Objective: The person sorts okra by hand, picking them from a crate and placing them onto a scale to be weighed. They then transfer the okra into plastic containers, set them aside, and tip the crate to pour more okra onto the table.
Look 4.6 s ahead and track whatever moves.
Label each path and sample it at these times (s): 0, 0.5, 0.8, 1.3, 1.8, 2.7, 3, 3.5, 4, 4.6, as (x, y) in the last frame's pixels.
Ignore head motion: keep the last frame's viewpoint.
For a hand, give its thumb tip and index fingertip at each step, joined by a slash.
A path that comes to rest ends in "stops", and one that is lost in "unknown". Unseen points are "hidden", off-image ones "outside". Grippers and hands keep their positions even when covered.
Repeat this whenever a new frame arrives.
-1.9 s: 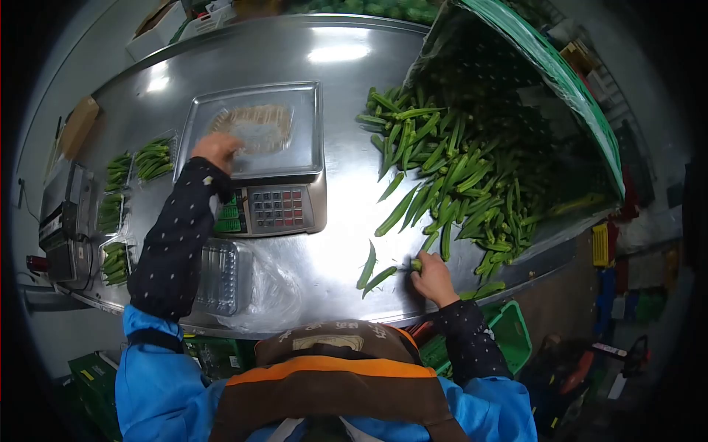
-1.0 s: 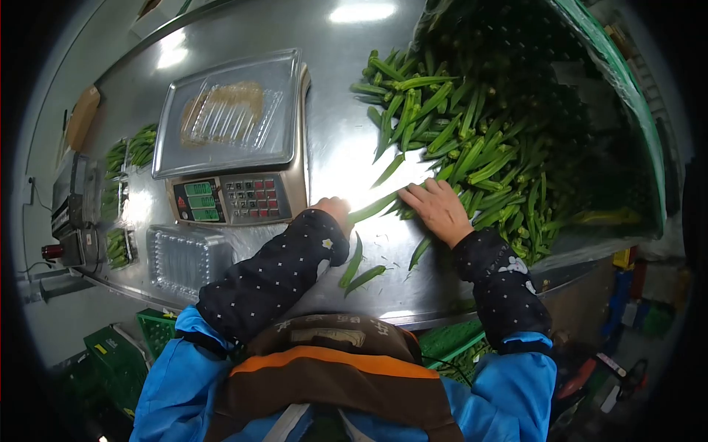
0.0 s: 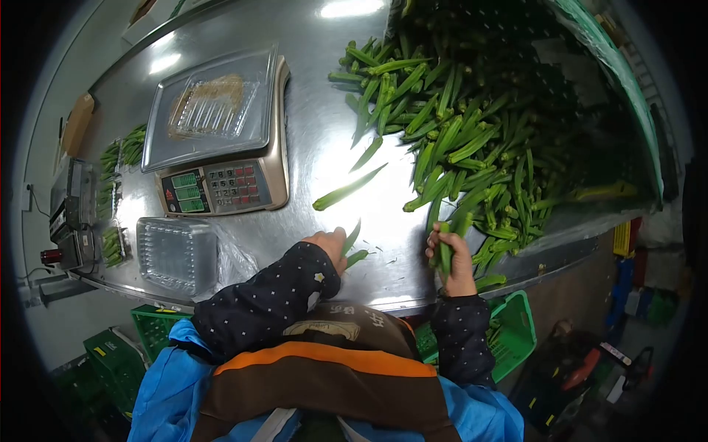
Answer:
bunch of okra pods: (448, 243) (447, 186) (432, 204) (386, 215) (176, 93) (206, 121) stops
long okra pod: (347, 189) (347, 189) (347, 189) (347, 189) (347, 189) (332, 187) (345, 189) (361, 201) (365, 251) (378, 198)
okra pod: hidden hidden hidden hidden hidden hidden (457, 144) (476, 168) hidden hidden
left hand: (345, 258)/(339, 242) (358, 252)/(347, 239) (360, 249)/(349, 236) (369, 249)/(367, 214) (192, 149)/(191, 127) (307, 206)/(312, 190) (324, 212)/(322, 196) (337, 238)/(341, 229) (335, 264)/(337, 250) (392, 210)/(389, 207)
right hand: (440, 234)/(436, 228) (434, 196)/(460, 190) (420, 216)/(447, 198) (371, 220)/(375, 198) (185, 111)/(191, 83) (371, 174)/(365, 168) (376, 174)/(373, 165) (479, 155)/(483, 163) (525, 303)/(533, 296) (436, 179)/(446, 183)

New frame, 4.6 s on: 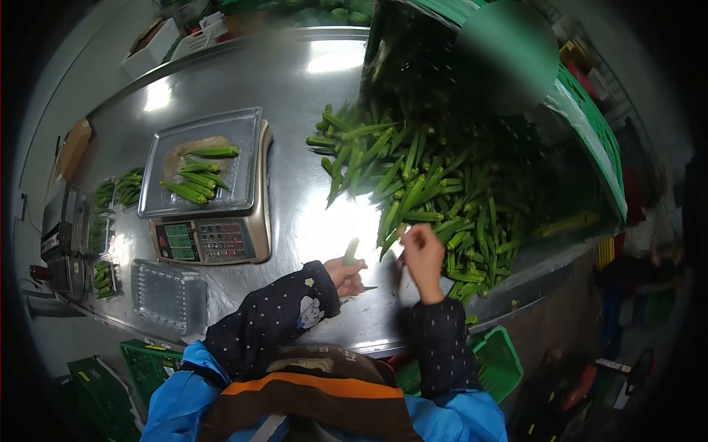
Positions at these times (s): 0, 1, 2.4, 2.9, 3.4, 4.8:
long okra pod: (351, 253) (353, 246) (333, 292) stops
bunch of okra pods: hidden (361, 241) (215, 164) (203, 161) stops
left hand: (362, 264)/(360, 261) (361, 240)/(383, 239) (187, 196)/(203, 150) (156, 172)/(158, 144) (165, 191)/(162, 180) (164, 205)/(161, 203)
right hand: (400, 235)/(409, 238) (359, 267)/(369, 261) (342, 298)/(344, 298) (286, 256)/(290, 254) (196, 199)/(197, 182) (205, 209)/(205, 186)

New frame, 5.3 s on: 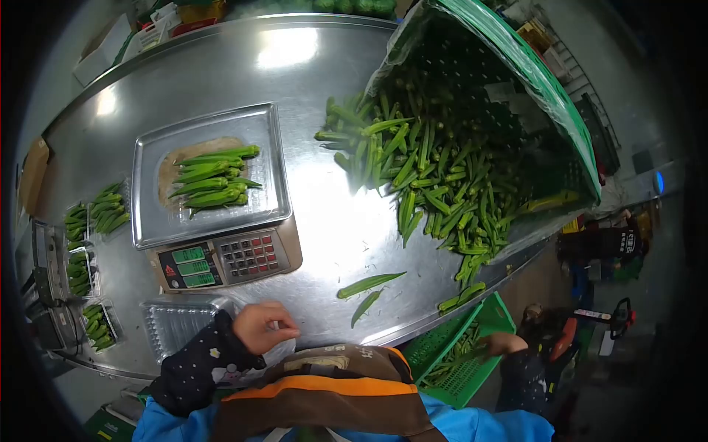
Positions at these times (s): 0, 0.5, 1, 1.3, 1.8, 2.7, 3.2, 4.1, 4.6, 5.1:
clear plastic tray: (219, 180) (219, 180) (219, 180) (219, 180) (219, 180) (219, 180) (212, 180) (99, 258) (115, 243) (108, 241)
bunch of okra pods: (216, 183) (216, 183) (216, 183) (216, 183) (216, 183) (216, 183) (210, 183) (98, 260) (114, 243) (107, 241)
bunch of okra pods: (215, 169) (215, 169) (215, 169) (215, 169) (215, 169) (215, 169) (208, 166) (94, 246) (112, 232) (108, 231)
left hand: (295, 337)/(295, 331) (300, 353)/(301, 333) (288, 347)/(289, 331) (284, 349)/(284, 333) (283, 347)/(283, 332) (180, 295)/(177, 278) (190, 223)/(183, 203) (85, 289)/(80, 274) (105, 269)/(98, 257) (182, 367)/(173, 357)
right hand: (479, 360)/(476, 344) (410, 217)/(424, 210) (412, 241)/(416, 243) (415, 229)/(417, 230) (420, 218)/(424, 218) (251, 210)/(246, 198) (225, 217)/(219, 198) (118, 258)/(118, 242) (136, 247)/(140, 233) (249, 372)/(221, 360)

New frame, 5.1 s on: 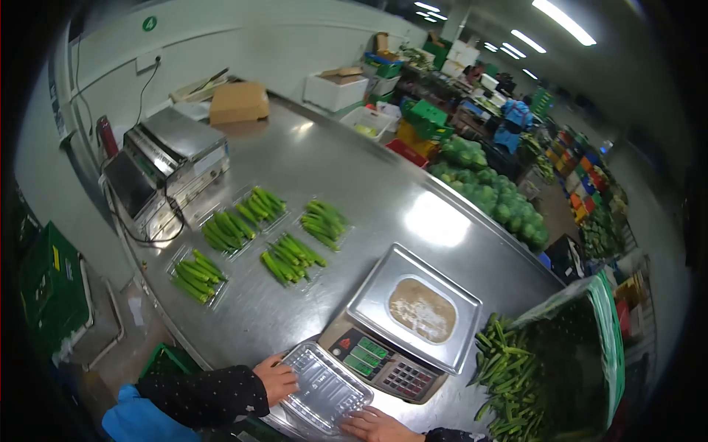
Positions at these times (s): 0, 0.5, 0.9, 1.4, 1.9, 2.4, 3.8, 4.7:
clear plastic tray: (323, 387) (323, 391) (458, 317) (427, 318) stops
bunch of okra pods: hidden hidden hidden hidden hidden hidden (414, 418) (429, 404)
okra pod: hidden hidden (510, 419) (505, 391) (498, 410) (512, 418) hidden hidden
okra pod: hidden hidden hidden hidden hidden hidden (468, 440) outside
left hand: (291, 402)/(291, 390) (288, 417)/(298, 417) (432, 342)/(442, 344) (481, 384)/(490, 379) (526, 367)/(523, 344) (461, 427)/(486, 419) (426, 420)/(428, 415) (442, 410)/(440, 404)
right hand: outside/(342, 424) (361, 436)/(358, 432) (473, 429)/(487, 418) (492, 389)/(500, 392) (491, 428)/(488, 422) (508, 429)/(510, 424) outside/(473, 435) outside

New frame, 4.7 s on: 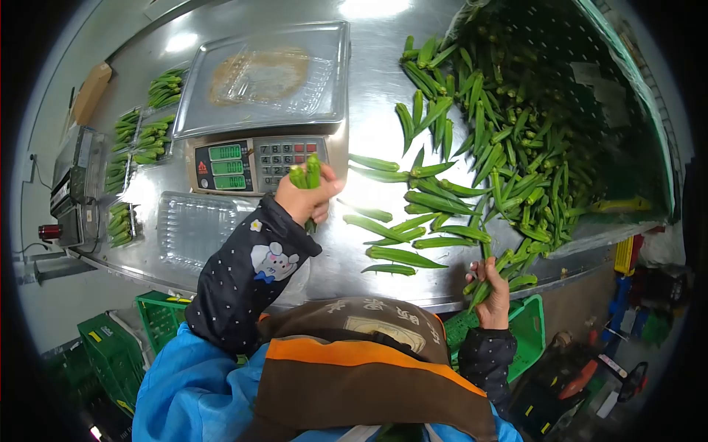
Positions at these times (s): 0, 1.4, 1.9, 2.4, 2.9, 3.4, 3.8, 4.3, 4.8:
clear plastic tray: (282, 82) (282, 82) (282, 82) (282, 82) (282, 82) (282, 82) (272, 84) (268, 104) (276, 86)
bunch of okra pods: (306, 186) (416, 236) (341, 183) (334, 223) (372, 208) (284, 59) (291, 75) (285, 89) (290, 79)
small handful of okra pods: hidden (444, 244) (455, 246) (393, 223) (386, 195) (295, 45) hidden hidden hidden
left hand: (336, 188)/(334, 179) (401, 247)/(406, 229) (365, 196)/(369, 169) (353, 223)/(347, 203) (384, 218)/(388, 183) (286, 95)/(279, 40) (280, 117)/(309, 50) (290, 129)/(283, 54) (306, 112)/(290, 50)
right hand: (487, 266)/(489, 268) (457, 258)/(452, 241) (435, 257)/(440, 245) (412, 226)/(404, 212) (401, 173)/(383, 168) (425, 123)/(403, 117) (490, 161)/(484, 162) (435, 124)/(450, 114) (542, 324)/(543, 310)

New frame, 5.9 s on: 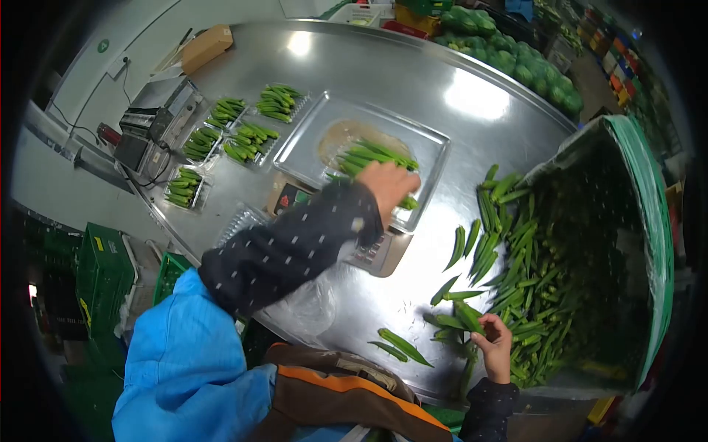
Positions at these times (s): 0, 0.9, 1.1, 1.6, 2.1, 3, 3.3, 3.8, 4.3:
clear plastic tray: (371, 173) (371, 173) (371, 173) (371, 173) (371, 173) (370, 170) (375, 174) (228, 170) (245, 184)
bunch of okra pods: (371, 166) (371, 166) (371, 166) (371, 166) (371, 166) (369, 167) (374, 170) (223, 166) (240, 180)
okra pod: hidden (455, 222) (407, 306) (393, 339) (393, 339) (393, 339) (393, 339) hidden hidden
okra pod: (457, 248) (457, 248) (457, 248) (459, 246) (382, 192) (366, 196) (375, 197) (227, 190) (244, 200)
left hand: (384, 207)/(412, 190) (294, 141)/(307, 132) (317, 140)/(328, 132) (311, 155)/(321, 147) (290, 158)/(299, 152) (337, 168)/(325, 159) (337, 184)/(329, 151) (192, 178)/(197, 167) (219, 190)/(219, 178)
right hand: (470, 338)/(478, 321) (449, 243)/(458, 229) (408, 316)/(415, 304) (453, 255)/(461, 258) (388, 201)/(391, 184) (385, 196)/(420, 181) (404, 207)/(425, 189) (245, 189)/(256, 172) (244, 199)/(245, 198)

